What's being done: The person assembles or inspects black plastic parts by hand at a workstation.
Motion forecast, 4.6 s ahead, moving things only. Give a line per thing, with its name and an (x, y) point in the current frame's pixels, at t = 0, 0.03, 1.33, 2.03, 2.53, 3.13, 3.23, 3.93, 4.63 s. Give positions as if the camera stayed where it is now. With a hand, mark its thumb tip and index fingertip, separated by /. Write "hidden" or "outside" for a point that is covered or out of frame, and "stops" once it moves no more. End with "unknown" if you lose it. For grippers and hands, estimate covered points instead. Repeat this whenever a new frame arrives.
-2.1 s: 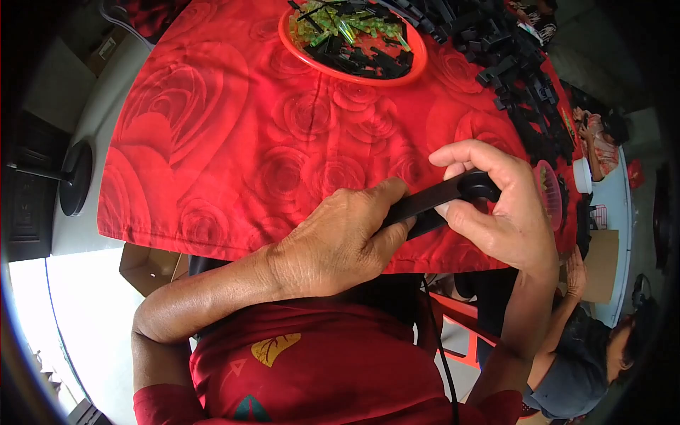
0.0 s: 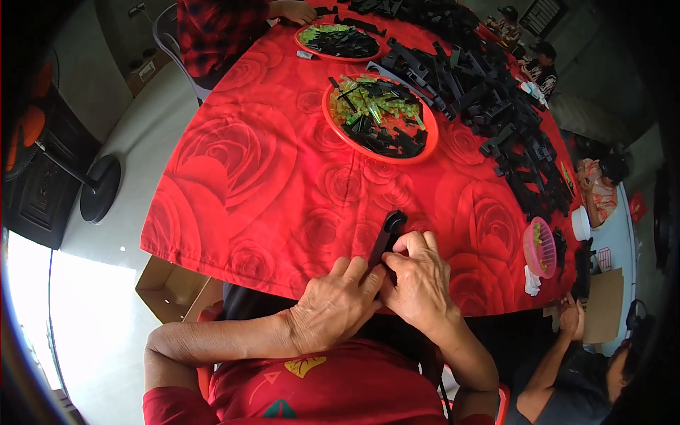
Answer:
long black plastic level housing: (378, 258) (377, 258) (377, 259) (373, 260) (374, 264) (361, 277) (360, 278) (359, 287) (375, 269)
left hand: (373, 306)/(378, 270) (373, 308)/(379, 269) (381, 341)/(367, 276) (382, 275)/(366, 257) (376, 272)/(368, 258) (366, 232)/(370, 237) (367, 236)/(368, 242) (370, 258)/(368, 240) (371, 282)/(375, 255)
right hand: (384, 274)/(387, 259) (385, 274)/(387, 259) (394, 246)/(396, 235) (376, 269)/(395, 226) (377, 277)/(372, 260) (365, 295)/(354, 292) (366, 294)/(350, 290) (363, 295)/(346, 289) (369, 287)/(360, 280)

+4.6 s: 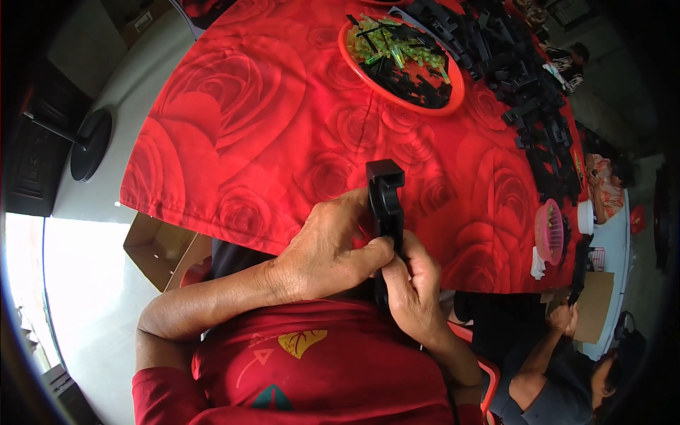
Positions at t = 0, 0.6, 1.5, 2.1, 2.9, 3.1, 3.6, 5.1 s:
long black plastic level housing: (390, 229) (386, 222) (396, 250) (390, 259) (386, 268) (390, 261) (393, 261) (392, 218)
left hand: (386, 244)/(391, 212) (378, 232)/(372, 231) (390, 263)/(384, 249) (383, 277)/(376, 270) (369, 286)/(373, 270) (379, 279)/(370, 273) (386, 278)/(377, 272) (363, 246)/(371, 230)
right hand: (381, 249)/(371, 240) (379, 258)/(374, 247) (420, 250)/(416, 232) (408, 267)/(403, 253) (408, 275)/(401, 266) (408, 264)/(401, 257) (414, 267)/(406, 258) (385, 159)/(384, 169)

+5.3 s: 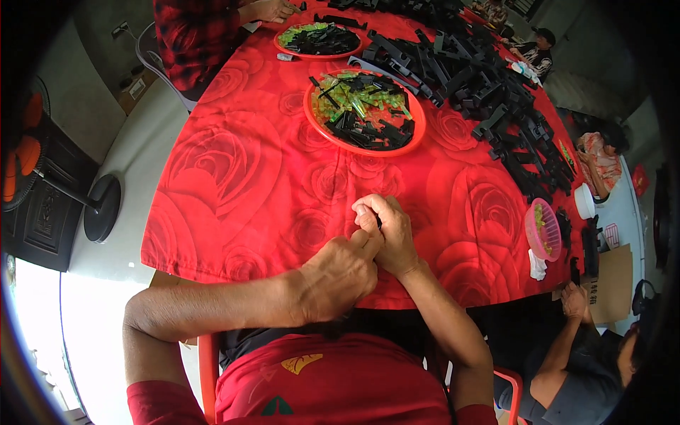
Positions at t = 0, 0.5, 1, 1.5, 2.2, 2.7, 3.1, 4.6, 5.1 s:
long black plastic level housing: (373, 260) (353, 289) (359, 287) (361, 284) (361, 283) (359, 287) (360, 286) (382, 271) (384, 266)
left hand: (347, 282)/(349, 271) (344, 292)/(351, 273) (347, 287)/(359, 264) (349, 288)/(359, 263) (348, 287)/(361, 263) (344, 296)/(357, 266) (347, 295)/(363, 262) (376, 281)/(385, 258) (378, 275)/(386, 257)
right hand: (360, 207)/(359, 208) (360, 208)/(358, 210) (359, 208)/(358, 210) (358, 206)/(359, 209) (360, 207)/(359, 208) (359, 208)/(359, 210) (359, 208)/(359, 210) (426, 216)/(421, 207) (426, 210)/(421, 201)

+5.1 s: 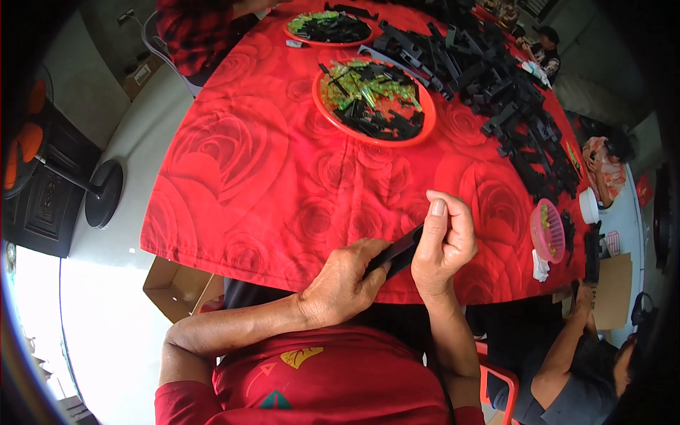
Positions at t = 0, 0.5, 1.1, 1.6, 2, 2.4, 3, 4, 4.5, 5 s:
long black plastic level housing: (389, 257) (234, 176) (185, 186) (178, 202) (179, 199) (197, 199) (208, 244) (176, 201) stops
long black plastic level housing: hidden hidden hidden hidden (469, 74) (475, 76) (428, 218) (392, 225) (360, 233) (360, 233)
left hand: (382, 266)/(391, 249) (234, 192)/(239, 176) (189, 202)/(173, 172) (176, 195)/(168, 183) (192, 217)/(171, 187) (199, 202)/(202, 191) (208, 227)/(258, 224) (184, 204)/(172, 198) (192, 215)/(175, 203) (180, 216)/(168, 208)
right hand: (435, 201)/(430, 192) (414, 191)/(403, 190) (395, 200)/(393, 194) (452, 138)/(451, 131) (452, 82)/(470, 94) (480, 96)/(475, 107) (487, 233)/(471, 237) (431, 234)/(432, 235) (405, 197)/(428, 210) (370, 103)/(379, 101)

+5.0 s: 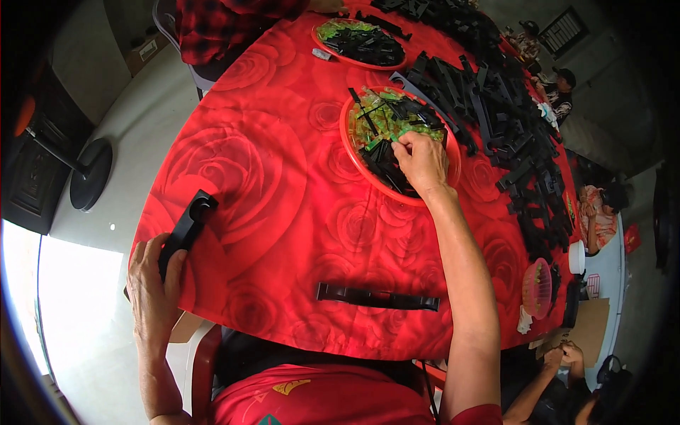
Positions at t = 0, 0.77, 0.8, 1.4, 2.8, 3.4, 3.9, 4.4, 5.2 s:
long black plastic level housing: (377, 297) (377, 297) (377, 297) (377, 323) (366, 332) stops
small green bubble vial: (395, 139) (407, 285) (405, 289) (368, 297) (374, 333) (377, 331) (376, 332) (379, 333) (375, 338)
left hand: (176, 249)/(162, 234) (302, 305)/(305, 257) (333, 318)/(343, 267) (381, 372)/(372, 350) (345, 344)/(353, 321) (344, 344)/(359, 329) (343, 346)/(363, 329) (340, 350)/(360, 333) (338, 352)/(363, 339)
right hand: (395, 142)/(403, 141) (413, 289)/(415, 279) (410, 294)/(413, 284) (377, 304)/(376, 294) (389, 338)/(390, 332) (394, 332)/(394, 323) (394, 336)/(391, 325) (399, 344)/(399, 332) (392, 348)/(387, 337)

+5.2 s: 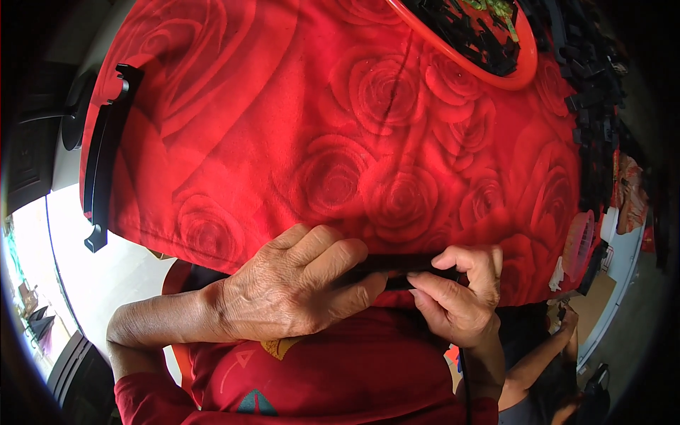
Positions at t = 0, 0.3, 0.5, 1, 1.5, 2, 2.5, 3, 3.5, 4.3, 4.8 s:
right hand: (416, 288)/(413, 276) (427, 285)/(430, 273) (425, 280)/(421, 273) (419, 281)/(416, 275) (425, 280)/(415, 276) (425, 277)/(421, 276) (424, 283)/(419, 276) (422, 281)/(418, 276) (426, 279)/(423, 275) (416, 280)/(408, 279) (418, 278)/(415, 272)

